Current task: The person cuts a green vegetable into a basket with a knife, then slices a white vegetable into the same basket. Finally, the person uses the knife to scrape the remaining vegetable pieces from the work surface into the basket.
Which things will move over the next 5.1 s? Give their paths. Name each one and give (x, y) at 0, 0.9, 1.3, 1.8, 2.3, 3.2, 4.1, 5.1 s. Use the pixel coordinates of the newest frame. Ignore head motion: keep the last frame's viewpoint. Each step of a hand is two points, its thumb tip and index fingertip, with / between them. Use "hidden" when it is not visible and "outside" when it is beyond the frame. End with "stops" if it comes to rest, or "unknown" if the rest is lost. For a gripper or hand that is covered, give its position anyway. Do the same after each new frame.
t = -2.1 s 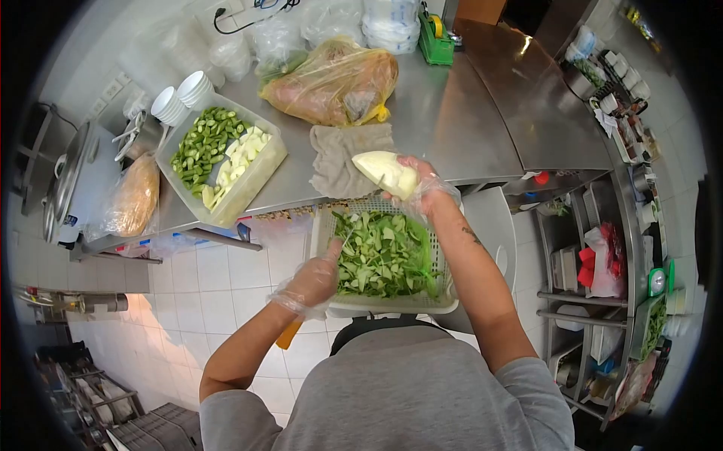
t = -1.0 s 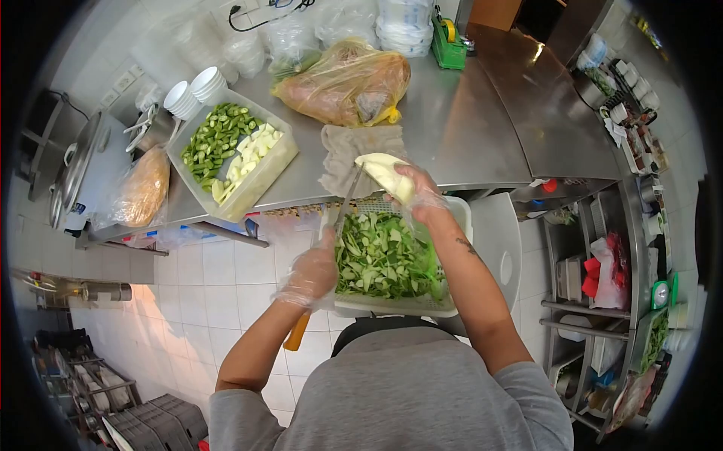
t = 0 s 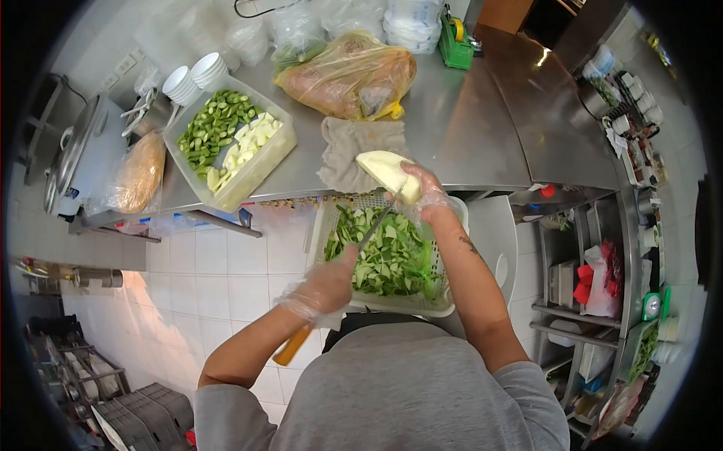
peeled pale vegetable half: (390, 174) (387, 177) (384, 179) (386, 175) (383, 176) (376, 174) (380, 174) (366, 231)
large knife with orange handle: (342, 271) (336, 280) (340, 280) (326, 269) (348, 276) (343, 276) (328, 265) (341, 204)
left hand: (336, 277)/(346, 248) (335, 279)/(342, 255) (339, 288)/(349, 256) (327, 264)/(333, 238) (349, 277)/(348, 248) (342, 274)/(344, 245) (327, 263)/(329, 230) (349, 224)/(361, 194)
right hand: (404, 163)/(398, 161) (402, 170)/(393, 157) (399, 172)/(392, 159) (401, 168)/(393, 158) (398, 168)/(393, 156) (391, 165)/(392, 150) (395, 168)/(388, 159) (397, 197)/(354, 220)

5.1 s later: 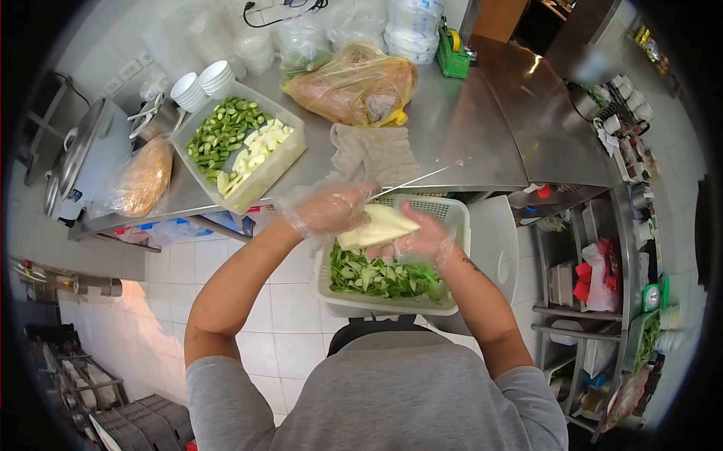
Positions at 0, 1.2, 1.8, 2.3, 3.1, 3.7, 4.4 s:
peeled pale vegetable half: (378, 227) (388, 169) (387, 179) (386, 177) stops
large knife with orange handle: (356, 201) (332, 241) (342, 277) (322, 266) (337, 266) stops
left hand: (364, 219)/(374, 192) (332, 240)/(340, 199) (348, 274)/(359, 238) (328, 260)/(334, 225) (364, 253)/(352, 229) (359, 252)/(350, 221) (360, 248)/(348, 220)
right hand: (407, 194)/(367, 217) (395, 152)/(384, 138) (389, 169)/(379, 151) (384, 167)/(376, 150) (387, 161)/(378, 148) stops

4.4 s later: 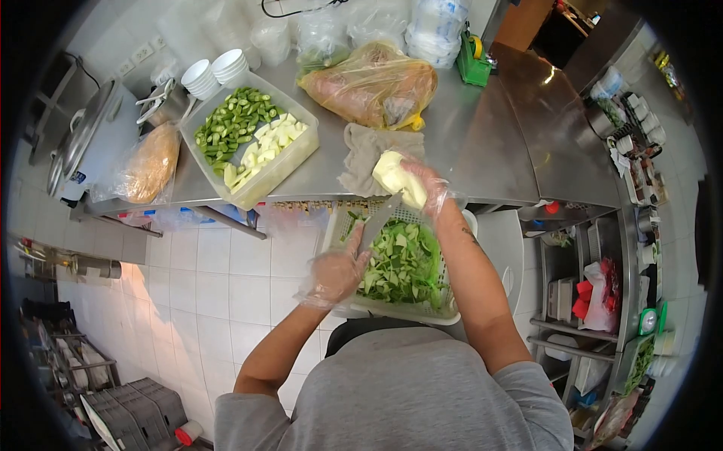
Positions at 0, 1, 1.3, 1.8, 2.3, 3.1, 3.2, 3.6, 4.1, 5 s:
peeled pale vegetable half: (399, 179) (401, 178) (402, 178) (401, 179) (403, 179) (415, 208) (413, 213) (414, 232) (411, 238) (407, 238)
large knife with orange handle: (340, 272) (316, 231) (326, 231) (343, 258) (344, 256) (342, 227) (341, 220) (354, 243) (348, 278) (351, 293)
left hand: (368, 254)/(357, 225) (329, 230)/(326, 219) (340, 232)/(337, 231) (358, 242)/(357, 247) (360, 244)/(363, 246) (353, 236)/(353, 228) (355, 223)/(354, 206) (369, 233)/(368, 208) (374, 263)/(376, 240) (382, 273)/(383, 263)
right hand: (402, 164)/(394, 154) (401, 161)/(392, 152) (401, 162)/(392, 153) (404, 163)/(392, 155) (408, 164)/(393, 155) (437, 185)/(410, 183) (437, 190)/(410, 188) (430, 213)/(410, 211) (424, 223)/(413, 210) (417, 224)/(409, 213)

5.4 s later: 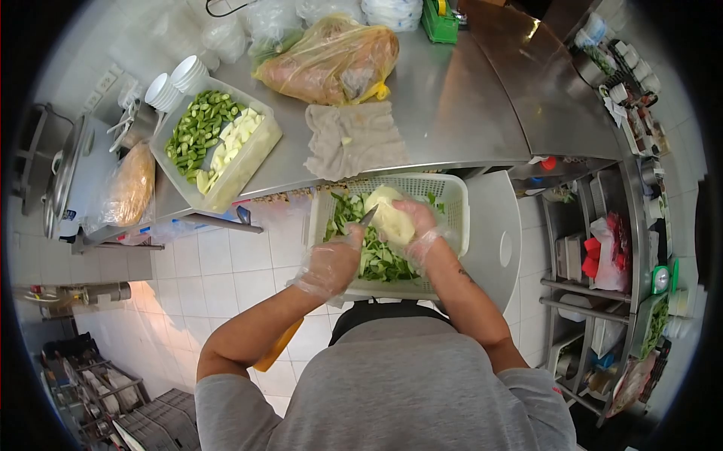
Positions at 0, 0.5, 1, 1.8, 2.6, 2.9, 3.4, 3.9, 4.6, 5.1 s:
peeled pale vegetable half: (389, 215) (380, 224) (377, 210) (376, 227) (377, 225) (384, 209) (366, 261) (383, 258) (386, 259) (390, 214)
large knife with orange handle: (323, 280) (322, 294) (309, 286) (326, 300) (334, 300) (327, 262) (327, 239) (354, 252) (335, 283) (336, 276)
left hand: (345, 254)/(349, 229) (349, 267)/(351, 244) (336, 257)/(338, 238) (353, 265)/(350, 251) (361, 273)/(357, 262) (355, 227)/(345, 211) (371, 237)/(366, 223) (388, 220)/(382, 220) (362, 252)/(363, 254) (360, 255)/(361, 247)
right hand: (395, 200)/(382, 192) (384, 208)/(374, 208) (388, 225)/(381, 209) (380, 235)/(377, 219) (385, 240)/(390, 219) (386, 222)/(387, 200) (395, 222)/(365, 225) (398, 235)/(392, 240) (391, 261)/(388, 258) (414, 203)/(392, 202)

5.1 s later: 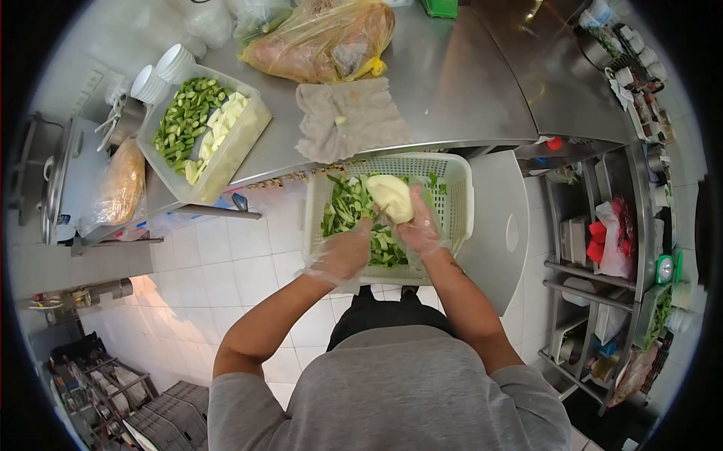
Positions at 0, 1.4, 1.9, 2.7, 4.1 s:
large knife with orange handle: (333, 265) (343, 281) (338, 268) (330, 264) (337, 264)
left hand: (359, 243)/(360, 234) (370, 244)/(374, 228) (367, 236)/(368, 229) (354, 226)/(354, 203) (373, 235)/(379, 216)
right hand: (415, 185)/(391, 185) (407, 168)/(392, 174) (400, 175)/(387, 176) (403, 172)/(391, 180) (418, 165)/(396, 167)

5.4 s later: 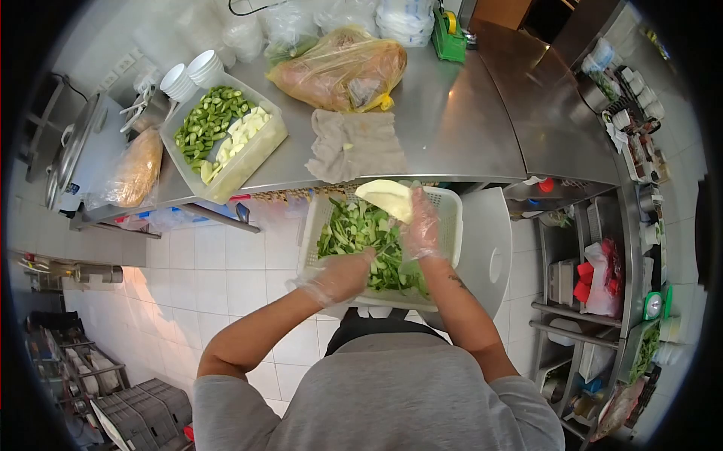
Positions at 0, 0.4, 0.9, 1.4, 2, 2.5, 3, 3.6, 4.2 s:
peeled pale vegetable half: (386, 198) (381, 207) (387, 200) (386, 205) (381, 155) (370, 149) (370, 149) (370, 150) (374, 158)
large knife with orange handle: (327, 288) (333, 278) (336, 266) (335, 289) (321, 276) (295, 178) (314, 176) (324, 185) (317, 199)
left hand: (360, 270)/(364, 261) (363, 255)/(366, 240) (362, 245)/(361, 236) (371, 268)/(370, 262) (348, 242)/(344, 249) (302, 121)/(317, 140) (306, 220)/(309, 204) (324, 216)/(321, 213) (313, 227)/(316, 230)
right hand: (418, 190)/(402, 189) (412, 187)/(398, 188) (408, 193)/(397, 190) (404, 193)/(392, 200) (389, 160)/(385, 157) (300, 234)/(299, 228) (330, 204)/(322, 204) (372, 158)/(386, 149) (381, 152)/(382, 146)

